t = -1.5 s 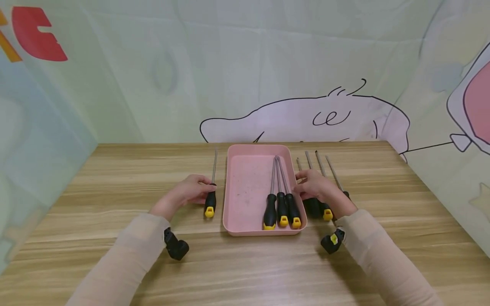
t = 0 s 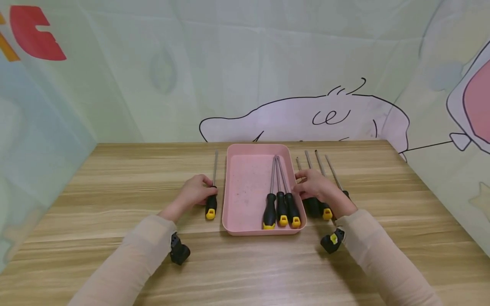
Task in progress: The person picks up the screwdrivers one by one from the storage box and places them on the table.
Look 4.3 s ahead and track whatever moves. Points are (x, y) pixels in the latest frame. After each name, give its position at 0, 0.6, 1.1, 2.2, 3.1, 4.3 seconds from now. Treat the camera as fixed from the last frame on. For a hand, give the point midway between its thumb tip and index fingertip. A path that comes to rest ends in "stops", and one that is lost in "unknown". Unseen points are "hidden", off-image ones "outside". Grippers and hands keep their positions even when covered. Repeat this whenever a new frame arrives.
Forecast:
left hand: (206, 187) (204, 182) (208, 173) (242, 179) (257, 190) (265, 197)

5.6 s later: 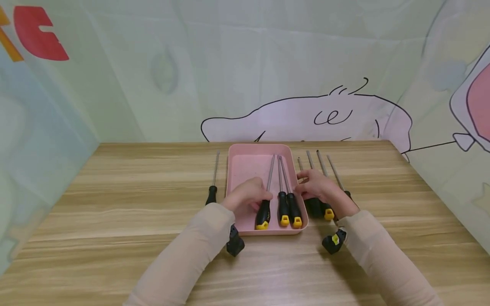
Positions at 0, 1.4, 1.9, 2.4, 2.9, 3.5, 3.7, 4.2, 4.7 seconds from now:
large black and yellow screwdriver: (267, 194) (250, 179) (236, 178) (230, 176) (216, 176) (205, 177) (203, 179) (198, 184) (199, 184)
left hand: (259, 196) (241, 182) (228, 181) (222, 178) (208, 178) (197, 179) (195, 180) (191, 184) (193, 185)

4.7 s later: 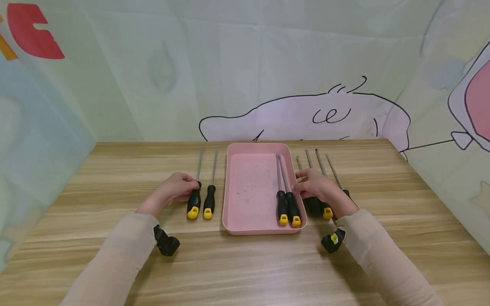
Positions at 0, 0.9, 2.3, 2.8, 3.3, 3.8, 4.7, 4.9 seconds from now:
left hand: (191, 184) (189, 185) (202, 166) (215, 165) (226, 170) (237, 175) (255, 181) (258, 183)

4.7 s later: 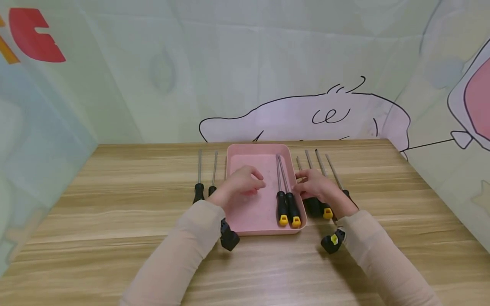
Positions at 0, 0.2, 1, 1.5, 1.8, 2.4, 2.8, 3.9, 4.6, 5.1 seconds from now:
black and yellow screwdriver: (280, 193) (280, 193) (280, 193) (280, 193) (280, 193) (279, 193) (277, 192) (266, 187) (255, 180) (242, 177)
left hand: (255, 182) (258, 184) (265, 188) (270, 191) (272, 192) (272, 195) (269, 195) (258, 188) (248, 182) (235, 178)

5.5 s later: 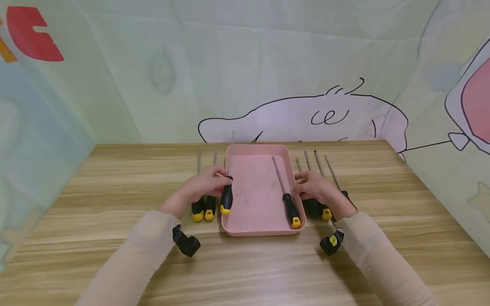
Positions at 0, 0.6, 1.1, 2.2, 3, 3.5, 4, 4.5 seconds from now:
black and yellow screwdriver: (229, 178) (216, 179) (202, 180) (184, 188) stops
left hand: (222, 180) (209, 180) (197, 181) (180, 189) (179, 192) (179, 191) (179, 190) (179, 182)

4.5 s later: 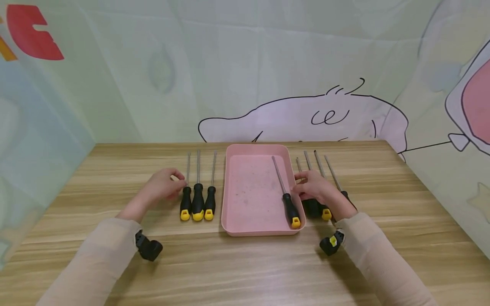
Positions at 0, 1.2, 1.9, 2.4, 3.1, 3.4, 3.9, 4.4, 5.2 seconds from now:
left hand: (179, 182) (211, 170) (235, 173) (249, 180) (264, 189) (269, 193) (276, 195) (280, 197) (281, 200)

